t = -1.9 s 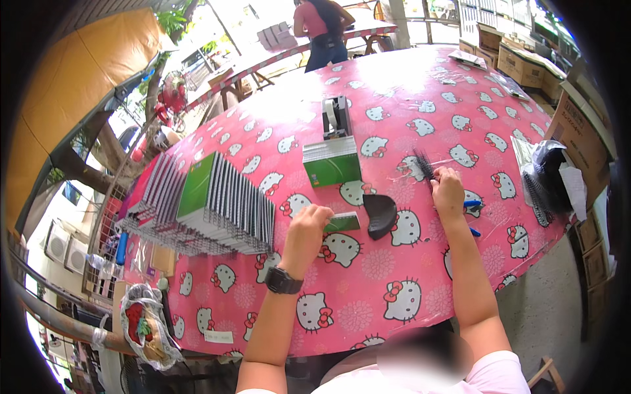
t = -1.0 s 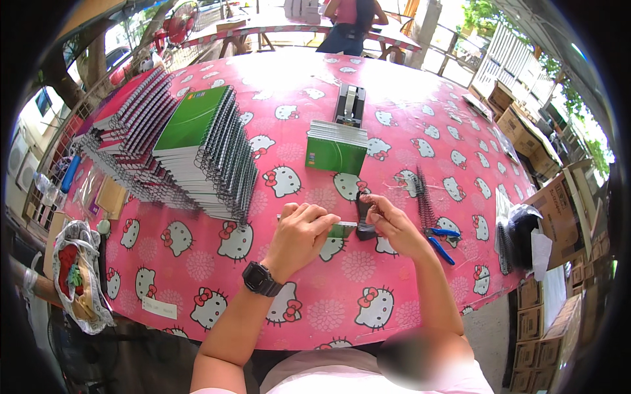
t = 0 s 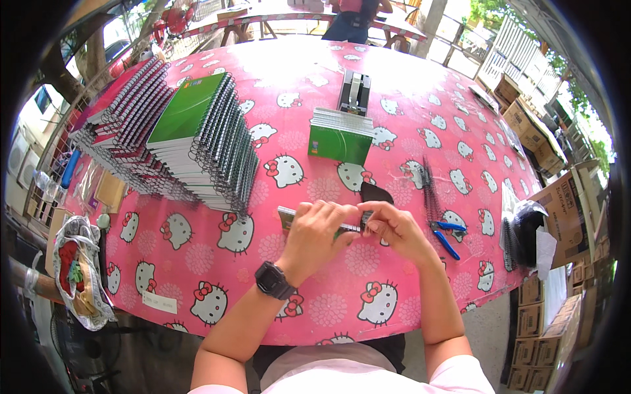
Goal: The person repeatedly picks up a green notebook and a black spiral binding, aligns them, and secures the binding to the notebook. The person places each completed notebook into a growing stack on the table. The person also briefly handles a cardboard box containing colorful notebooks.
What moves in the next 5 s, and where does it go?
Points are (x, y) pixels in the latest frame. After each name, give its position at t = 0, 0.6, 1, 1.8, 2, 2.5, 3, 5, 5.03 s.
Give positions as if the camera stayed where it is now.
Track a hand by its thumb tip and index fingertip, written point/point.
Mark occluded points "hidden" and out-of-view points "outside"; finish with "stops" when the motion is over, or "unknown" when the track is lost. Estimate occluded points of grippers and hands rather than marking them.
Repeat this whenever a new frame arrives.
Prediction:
green notebook: (317, 225) (326, 230) (323, 229) (334, 228) (341, 230) (345, 235) (351, 240) (398, 252) (395, 250)
black curved rubber pad: (375, 197) (360, 208) (359, 223) (356, 217) (352, 214) (351, 212) (357, 210) (398, 194) (398, 194)
black spiral coil: (383, 232) (380, 256) (374, 249) (361, 240) (361, 234) (359, 231) (361, 234) (390, 233) (389, 233)
left hand: (353, 228)/(353, 214) (346, 241)/(336, 225) (335, 239)/(329, 226) (327, 227)/(317, 197) (331, 227)/(318, 211) (336, 228)/(326, 212) (340, 231)/(332, 215) (365, 215)/(357, 209) (364, 214)/(356, 207)
right hand: (369, 226)/(361, 205) (364, 236)/(362, 195) (366, 227)/(362, 221) (367, 219)/(358, 215) (371, 218)/(357, 214) (362, 213)/(359, 212) (362, 216)/(360, 204) (370, 220)/(374, 212) (372, 219)/(374, 212)

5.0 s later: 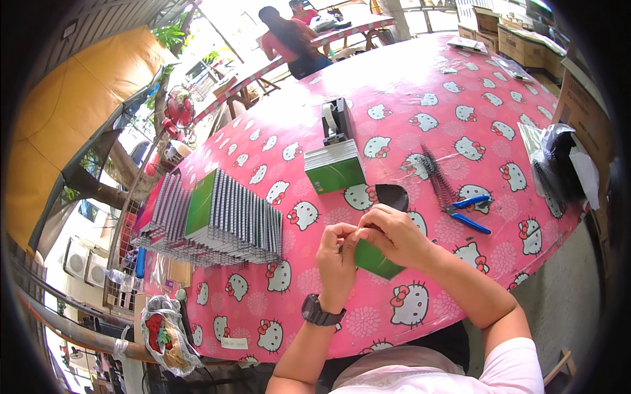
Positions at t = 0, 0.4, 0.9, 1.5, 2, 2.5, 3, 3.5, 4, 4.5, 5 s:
green notebook: (376, 257) (372, 254) (193, 203) (199, 202) stops
green notebook: (336, 176) (336, 176) (336, 176) (336, 176) (341, 173) (336, 228) (341, 235) (340, 236) (338, 241) (337, 244) (349, 244)
black curved rubber pad: (391, 198) (391, 198) (385, 206) (391, 204) (390, 201) (390, 201) (390, 201) (390, 201) (390, 201) (392, 207) (386, 212)
black spiral coil: (380, 240) (293, 219) (213, 197) stops
black spiral coil: hidden hidden hidden hidden (437, 177) (436, 179) (390, 217) (391, 218) (387, 225) (397, 242) (399, 240)
left hand: (357, 231)/(353, 227) (354, 225)/(349, 222) (191, 217)/(170, 218) (216, 202)/(214, 188) (338, 163)/(337, 156) (332, 221)/(335, 214) (348, 232)/(348, 225) (349, 232)/(350, 224) (360, 233)/(358, 223) (368, 239)/(364, 231) (366, 239)/(356, 231)
right hand: (360, 234)/(366, 226) (368, 230)/(362, 216) (384, 210)/(379, 200) (392, 205)/(388, 198) (434, 172)/(443, 165) (438, 167)/(439, 162) (378, 224)/(374, 215) (383, 224)/(376, 218) (375, 227)/(368, 214) (395, 238)/(385, 200) (392, 233)/(381, 200)

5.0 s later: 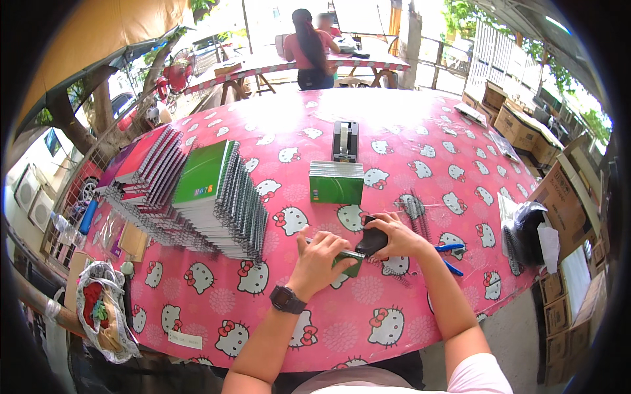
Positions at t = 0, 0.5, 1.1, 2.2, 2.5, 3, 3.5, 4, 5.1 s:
green notebook: (335, 260) (332, 256) (336, 258) (348, 257) (351, 257) (358, 265) (356, 257) (363, 263) (202, 171)
black curved rubber pad: (373, 238) (365, 249) (371, 246) (371, 240) (362, 242) (358, 239) (380, 226) stops
black spiral coil: (388, 266) (380, 264) (379, 265) (365, 259) (367, 260) (369, 261) (369, 246) (376, 250) (219, 170)
left hand: (355, 259)/(348, 250) (348, 262)/(341, 251) (352, 263)/(338, 252) (332, 247)/(328, 233) (328, 244)/(329, 234) (330, 245)/(335, 234) (328, 238)/(334, 231) (349, 251)/(347, 244) (221, 132)/(215, 128)
right hand: (374, 259)/(369, 227) (371, 252)/(359, 247) (373, 251)/(363, 244) (374, 241)/(363, 239) (371, 242)/(361, 241) (366, 242)/(355, 240) (371, 239)/(382, 213) (353, 254)/(360, 243) (358, 240)/(357, 239)

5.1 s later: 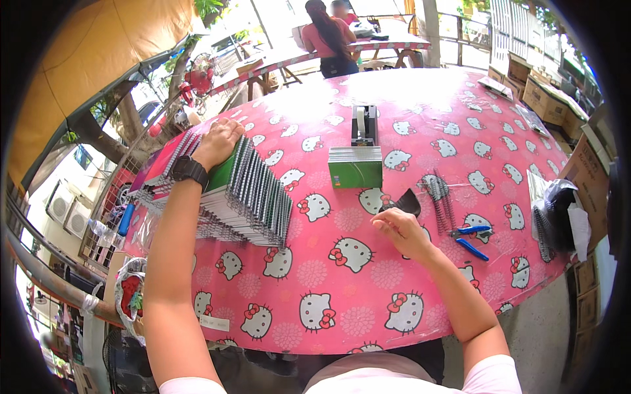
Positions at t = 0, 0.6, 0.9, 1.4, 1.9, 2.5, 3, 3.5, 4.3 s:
green notebook: (356, 175) (356, 175) (360, 175) (354, 183) (353, 230) (350, 232) (350, 239) (351, 242) (357, 243)
black curved rubber pad: (403, 204) (403, 204) (403, 204) (403, 204) (403, 204) (403, 204) (403, 204) (397, 209) (385, 229)
black spiral coil: hidden (446, 204) (449, 185) (442, 194) (404, 220) (399, 225) (401, 237) (408, 247) (398, 249)
black spiral coil: hidden hidden (459, 187) (484, 200) stops
left hand: (240, 129)/(234, 127) (344, 151)/(342, 137) (364, 166)/(364, 158) (350, 174)/(352, 168) (359, 227)/(367, 220) (367, 231)/(369, 221) (381, 240)/(377, 231) (385, 242)/(379, 235) (374, 249)/(364, 211)
right hand: (376, 224)/(376, 222) (445, 198)/(453, 191) (449, 188)/(453, 184) (434, 187)/(432, 175) (392, 227)/(387, 217) (390, 226)/(383, 217) (390, 223)/(389, 205) (393, 223)/(404, 196) (389, 226)/(385, 226)

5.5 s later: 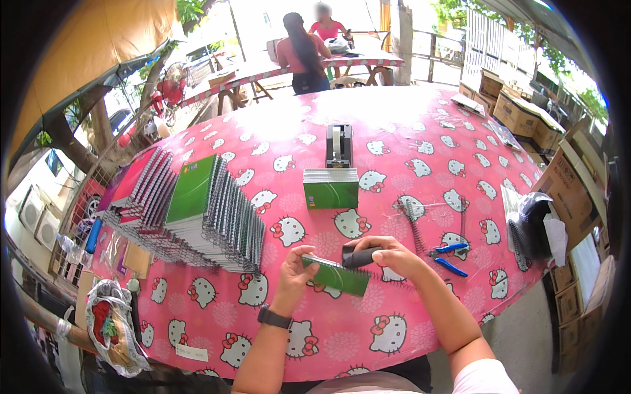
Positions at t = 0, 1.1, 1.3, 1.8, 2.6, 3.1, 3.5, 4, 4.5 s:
green notebook: (336, 276) (339, 281) (341, 280) (348, 289) (357, 299) (328, 268) (159, 157) (188, 184) (189, 185)
black curved rubber pad: (361, 256) (342, 258) (360, 242) (363, 240) stops
black spiral coil: (357, 271) (352, 277) (351, 271) (358, 276) (363, 281) (333, 254) (177, 168) (209, 180) (210, 182)
left hand: (318, 264)/(311, 247) (312, 262)/(312, 246) (312, 261)/(314, 246) (330, 270)/(330, 258) (334, 273)/(322, 269) (294, 255)/(293, 243) (118, 162)/(119, 154) (207, 205)/(186, 183) (340, 206)/(337, 188)
right hand: (360, 259)/(354, 254) (347, 262)/(346, 252) (356, 256)/(365, 233) (337, 272)/(340, 260) (337, 273)/(347, 265) (355, 246)/(355, 234) (351, 250)/(353, 246) (357, 245)/(359, 243) (369, 234)/(370, 234)

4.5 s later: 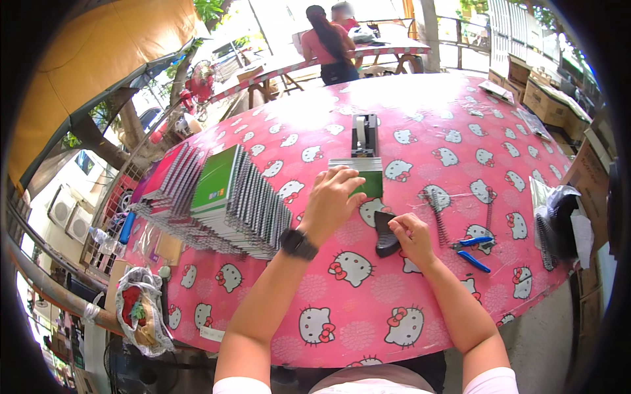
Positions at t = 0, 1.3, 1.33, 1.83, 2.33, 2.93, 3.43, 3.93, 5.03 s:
green notebook: (359, 184) (341, 249) (342, 249) (343, 255) (340, 252) (337, 258) (339, 257) (344, 257) (351, 262)
black curved rubber pad: (385, 233) (376, 234) (376, 234) (376, 234) (376, 234) (379, 233) (377, 233) (372, 248) (371, 245)
black spiral coil: (438, 219) (402, 235) (399, 237) (389, 247) (387, 252) (392, 278) (390, 273) (386, 272) (381, 266)
left hand: (360, 196)/(357, 179) (345, 247)/(350, 234) (347, 247)/(352, 234) (356, 251)/(355, 243) (366, 257)/(364, 242) (371, 261)/(365, 256) (370, 266)/(365, 252) (359, 264)/(349, 254) (366, 269)/(352, 222)
right hand: (391, 225)/(393, 225) (392, 235)/(383, 218) (388, 238)/(379, 222) (384, 247)/(377, 240) (379, 245)/(371, 235) (380, 259)/(380, 223) (380, 253)/(380, 224) (383, 251)/(379, 248) (375, 245)/(379, 241)

